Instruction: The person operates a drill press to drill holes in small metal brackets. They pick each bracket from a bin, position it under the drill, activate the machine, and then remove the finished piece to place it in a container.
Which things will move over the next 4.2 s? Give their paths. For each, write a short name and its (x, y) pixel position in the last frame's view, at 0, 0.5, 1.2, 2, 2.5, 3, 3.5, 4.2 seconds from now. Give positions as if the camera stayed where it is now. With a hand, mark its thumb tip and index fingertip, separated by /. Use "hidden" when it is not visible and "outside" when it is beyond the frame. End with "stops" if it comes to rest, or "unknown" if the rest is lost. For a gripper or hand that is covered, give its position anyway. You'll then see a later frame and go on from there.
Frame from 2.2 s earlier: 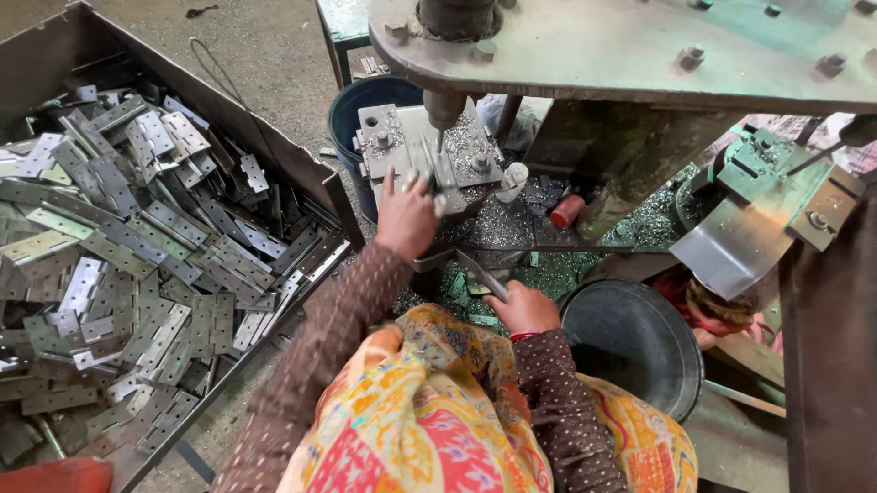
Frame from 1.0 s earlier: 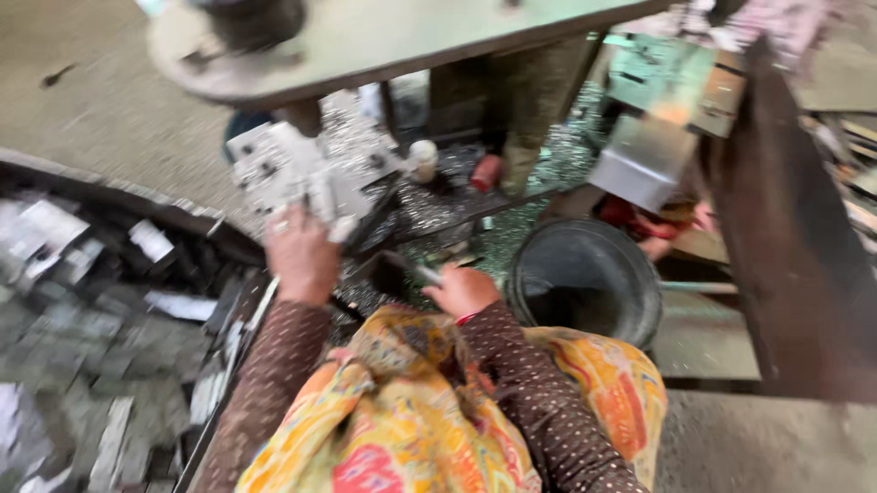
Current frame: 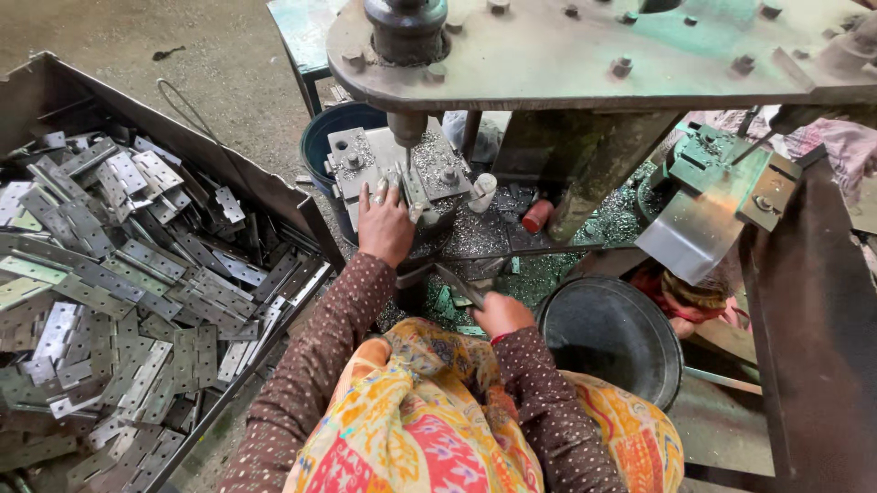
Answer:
metal drill press lever: (454, 279) (458, 279) (461, 274) (460, 264) (465, 265) (460, 274) stops
small steel hinge: (403, 185) (404, 169) (404, 159) (390, 140) stops
small steel hinge: hidden hidden hidden hidden hidden (133, 325) (401, 188) (403, 185)
left hand: (406, 212)/(397, 198) (417, 203)/(404, 194) (410, 198)/(401, 190) (325, 260)/(315, 239) (153, 363)/(116, 352) (158, 325)/(154, 312) (397, 219)/(398, 179) (408, 214)/(400, 210)
right hand: (468, 311)/(484, 307) (468, 308)/(484, 306) (474, 302)/(490, 304) (477, 296)/(503, 296) (479, 295)/(503, 296) (477, 305)/(501, 307) stops

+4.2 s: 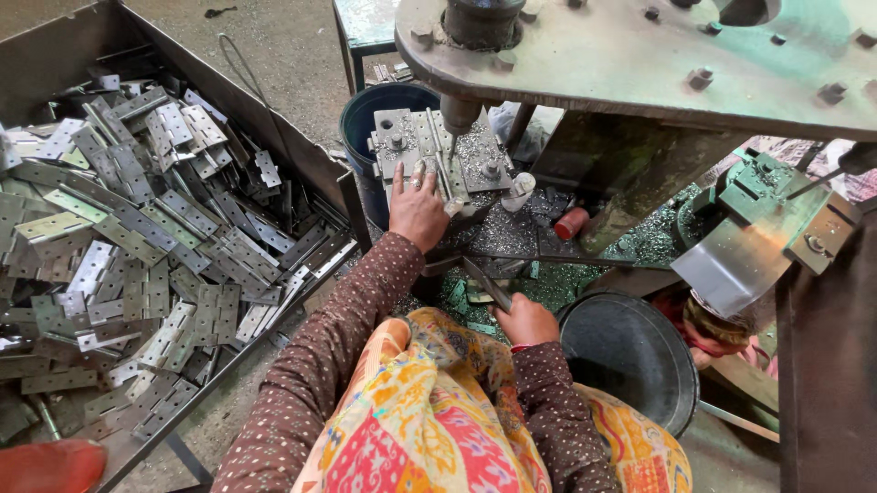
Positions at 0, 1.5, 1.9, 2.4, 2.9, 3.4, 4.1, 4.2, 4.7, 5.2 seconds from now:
small steel hinge: (440, 179) (444, 160) (440, 159) (435, 154) (436, 142) (452, 219) (422, 178) (421, 180) (441, 181) (442, 175)
left hand: (441, 208)/(433, 204) (449, 184)/(440, 180) (436, 188)/(433, 193) (438, 194)/(429, 200) (446, 173)/(432, 187) (448, 234)/(448, 216) (398, 193)/(399, 155) (424, 205)/(396, 174) (442, 201)/(433, 185) (447, 198)/(437, 190)

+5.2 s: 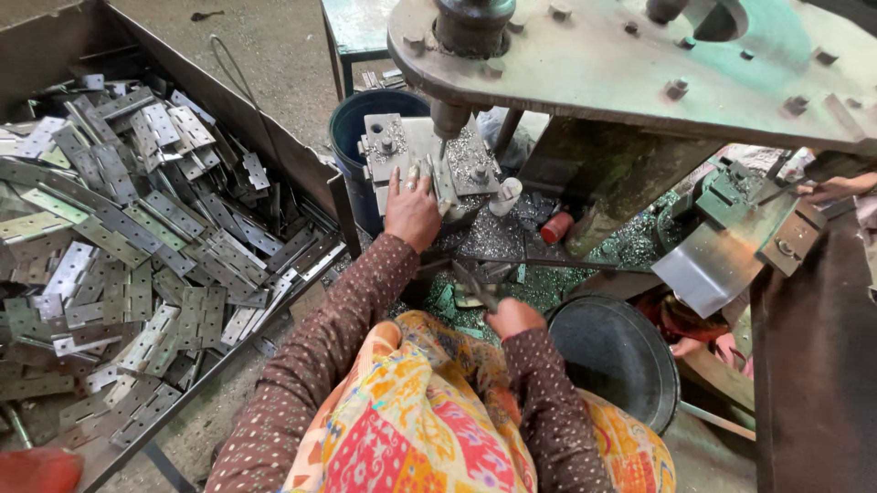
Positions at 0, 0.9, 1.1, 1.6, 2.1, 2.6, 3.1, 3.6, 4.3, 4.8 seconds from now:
small steel hinge: (432, 179) (435, 169) (437, 167) (432, 152) (428, 145) (427, 153) (424, 147) (425, 134) stops
left hand: (436, 202)/(427, 194) (440, 203)/(430, 200) (436, 206)/(430, 202) (427, 191)/(420, 196) (389, 152)/(392, 141) (434, 195)/(419, 183) (421, 182)/(416, 183) (433, 184)/(431, 176) (207, 299)/(181, 273) (217, 314)/(195, 311)

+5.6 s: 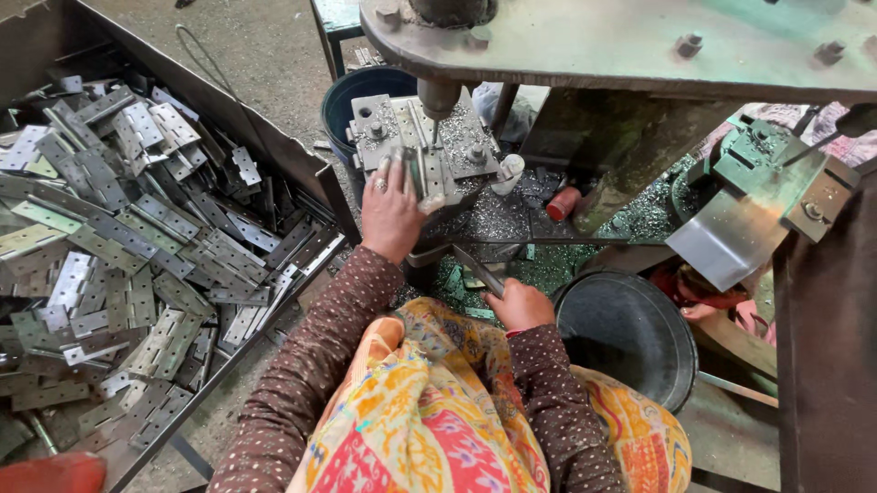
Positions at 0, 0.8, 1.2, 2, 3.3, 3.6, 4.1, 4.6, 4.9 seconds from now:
small steel hinge: (415, 125) (414, 112) (412, 112) (417, 99) hidden hidden hidden hidden hidden
small steel hinge: (422, 175) (429, 160) (425, 158) (431, 145) (421, 108) (423, 152) (455, 212) (417, 159) (409, 172)
left hand: (428, 215)/(410, 172) (442, 193)/(424, 191) (430, 196)/(422, 190) (429, 182)/(425, 184) (418, 146)/(417, 156) (431, 192)/(415, 204) (448, 228)/(446, 209) (425, 175)/(420, 159) (416, 190)/(381, 160)

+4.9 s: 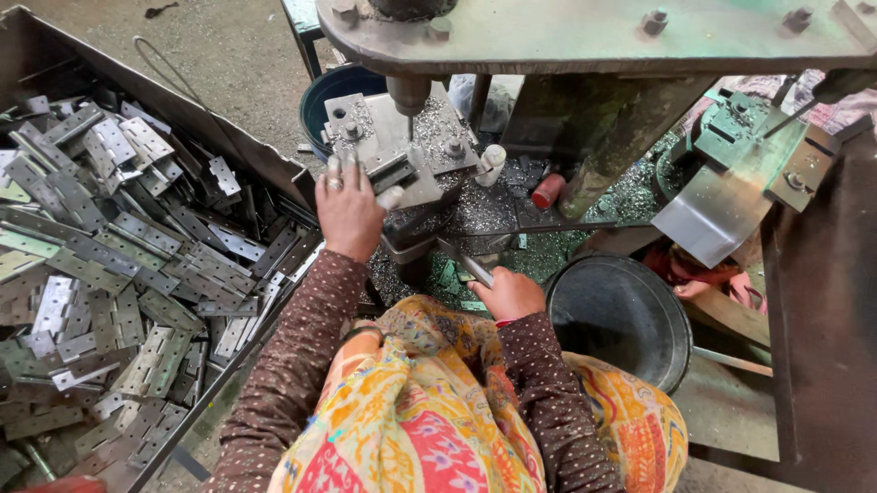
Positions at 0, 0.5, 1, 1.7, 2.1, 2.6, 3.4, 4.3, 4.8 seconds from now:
small steel hinge: (388, 171) (408, 166) (406, 164) (400, 149) (395, 130) (396, 121) (387, 120) stops
small steel hinge: hidden hidden hidden hidden hidden hidden hidden (171, 289) (400, 179)
left hand: (395, 189)/(357, 161) (411, 194)/(403, 173) (410, 193)/(401, 185) (407, 191)/(401, 190) (401, 181)/(396, 179) (409, 160)/(402, 165) (169, 373)/(129, 354) (178, 301)/(157, 286) (414, 206)/(394, 186)

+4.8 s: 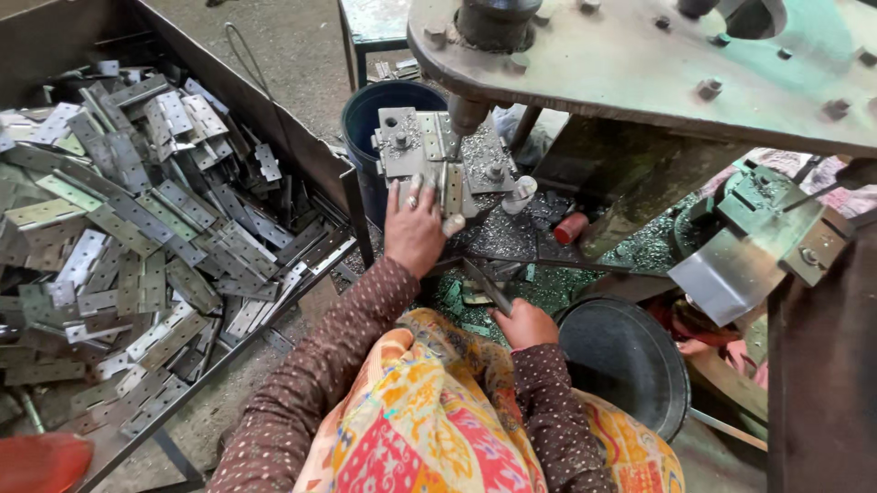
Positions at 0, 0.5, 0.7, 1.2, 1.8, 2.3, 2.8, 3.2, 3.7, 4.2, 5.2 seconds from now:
small steel hinge: (438, 136) (438, 136) (438, 136) (438, 117) hidden hidden hidden hidden hidden hidden hidden
small steel hinge: (443, 189) (444, 179) (447, 181) (447, 162) (445, 165) (439, 166) (444, 160) (449, 134) (452, 201) (457, 215) (451, 199)
left hand: (451, 217)/(435, 194) (444, 209)/(438, 202) (444, 215)/(439, 212) (453, 194)/(439, 197) (445, 188)/(437, 192) (434, 202)/(427, 209) (444, 193)/(434, 197) (444, 170)/(437, 179) (454, 238)/(447, 234) (455, 224)/(452, 209) (456, 234)/(445, 215)

